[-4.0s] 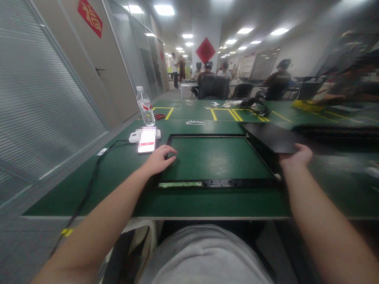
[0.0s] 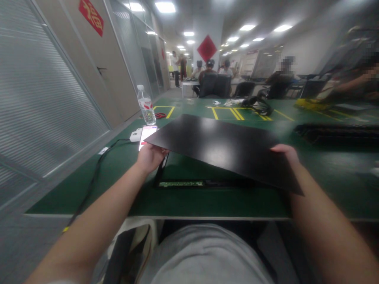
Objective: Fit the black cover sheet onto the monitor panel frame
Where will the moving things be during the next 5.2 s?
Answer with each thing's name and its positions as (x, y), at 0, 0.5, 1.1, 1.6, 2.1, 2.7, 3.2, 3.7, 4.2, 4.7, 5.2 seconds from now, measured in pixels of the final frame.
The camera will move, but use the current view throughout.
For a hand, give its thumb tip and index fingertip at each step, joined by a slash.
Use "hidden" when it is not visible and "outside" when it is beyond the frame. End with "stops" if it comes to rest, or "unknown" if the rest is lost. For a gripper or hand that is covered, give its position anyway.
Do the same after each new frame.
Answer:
black cover sheet: (222, 148) (223, 147) (207, 141) (207, 142) (208, 145) (209, 148) (209, 148) (212, 150) (213, 151) stops
left hand: (159, 140)/(162, 132) (155, 138)/(161, 135) (151, 140)/(156, 129) (154, 143)/(157, 128) (162, 142)/(165, 130) (162, 140)/(164, 135) (161, 140)/(163, 135) (167, 144)/(165, 140) (169, 147)/(168, 142) (171, 150)/(171, 144) (171, 152)/(170, 146)
right hand: (270, 151)/(264, 146) (269, 148)/(266, 144) (268, 143)/(260, 140) (268, 144)/(263, 141) unknown

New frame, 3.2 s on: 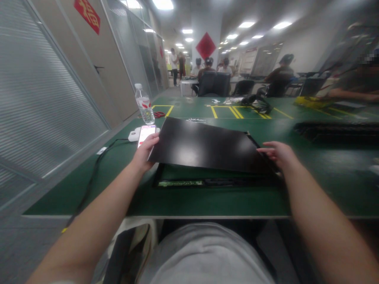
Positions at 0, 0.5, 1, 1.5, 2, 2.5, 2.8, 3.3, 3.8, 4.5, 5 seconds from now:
black cover sheet: (208, 147) (211, 149) (212, 149) stops
left hand: (160, 139)/(161, 135) (166, 144)/(164, 139) (168, 146)/(167, 141) (170, 150)/(170, 144) (170, 151)/(169, 145) (170, 152)/(169, 146) (171, 153)/(170, 146) (171, 153)/(172, 146) (170, 154)/(175, 145) stops
right hand: (264, 145)/(263, 141) (266, 146)/(264, 143) (266, 146)/(265, 145) (264, 147)/(262, 147) (263, 149)/(261, 149) (262, 149)/(260, 150) (263, 149)/(261, 149) (261, 152)/(258, 151) (259, 153)/(256, 152) stops

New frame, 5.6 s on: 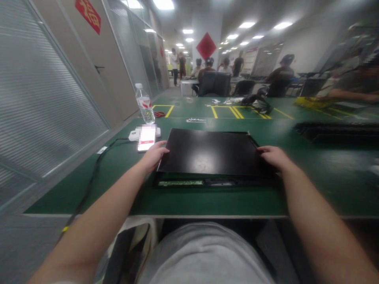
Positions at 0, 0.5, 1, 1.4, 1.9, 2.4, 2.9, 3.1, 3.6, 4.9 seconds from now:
left hand: (169, 153)/(171, 141) (168, 152)/(169, 141) (168, 151)/(169, 141) (169, 153)/(171, 141) (170, 154)/(172, 142) (173, 152)/(171, 142) (174, 152)/(172, 142) (174, 151)/(171, 141) (173, 150)/(171, 141) (176, 157)/(172, 152)

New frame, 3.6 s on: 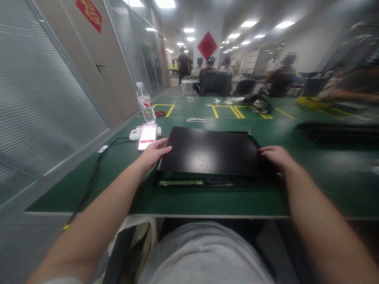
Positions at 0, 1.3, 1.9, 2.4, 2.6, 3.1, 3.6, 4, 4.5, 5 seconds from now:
left hand: (174, 149)/(172, 140) (176, 157)/(172, 151) (176, 157)/(172, 151) (174, 157)/(172, 150) (175, 158)/(173, 147) (171, 178)/(179, 154) (170, 178)/(181, 152) (169, 177)/(181, 154) (170, 177)/(181, 156) (173, 158)/(171, 147)

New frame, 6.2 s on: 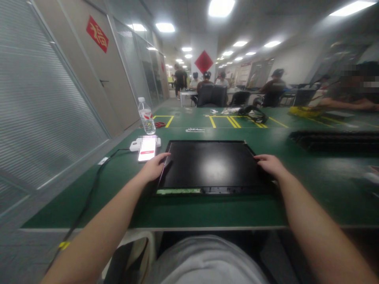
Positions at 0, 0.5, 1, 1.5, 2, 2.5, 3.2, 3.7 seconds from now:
black cover sheet: (210, 163) (208, 160) (210, 159) (211, 160) (211, 160) (212, 161) (211, 159) (210, 155)
left hand: (165, 165)/(171, 155) (166, 155)/(164, 149) (168, 155)/(164, 149) (170, 157)/(169, 152) (170, 159)/(168, 153) (168, 157)/(167, 153) (172, 156)/(170, 149) (171, 153)/(168, 144)

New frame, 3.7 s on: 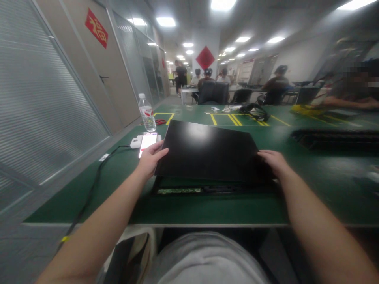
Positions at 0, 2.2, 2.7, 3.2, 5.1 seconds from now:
black cover sheet: (211, 153) (280, 143) (278, 143) (276, 143) (256, 137)
left hand: (172, 150)/(169, 142) (176, 164)/(177, 160) (176, 165)/(178, 161) (177, 165)/(178, 162) (176, 159)/(176, 151)

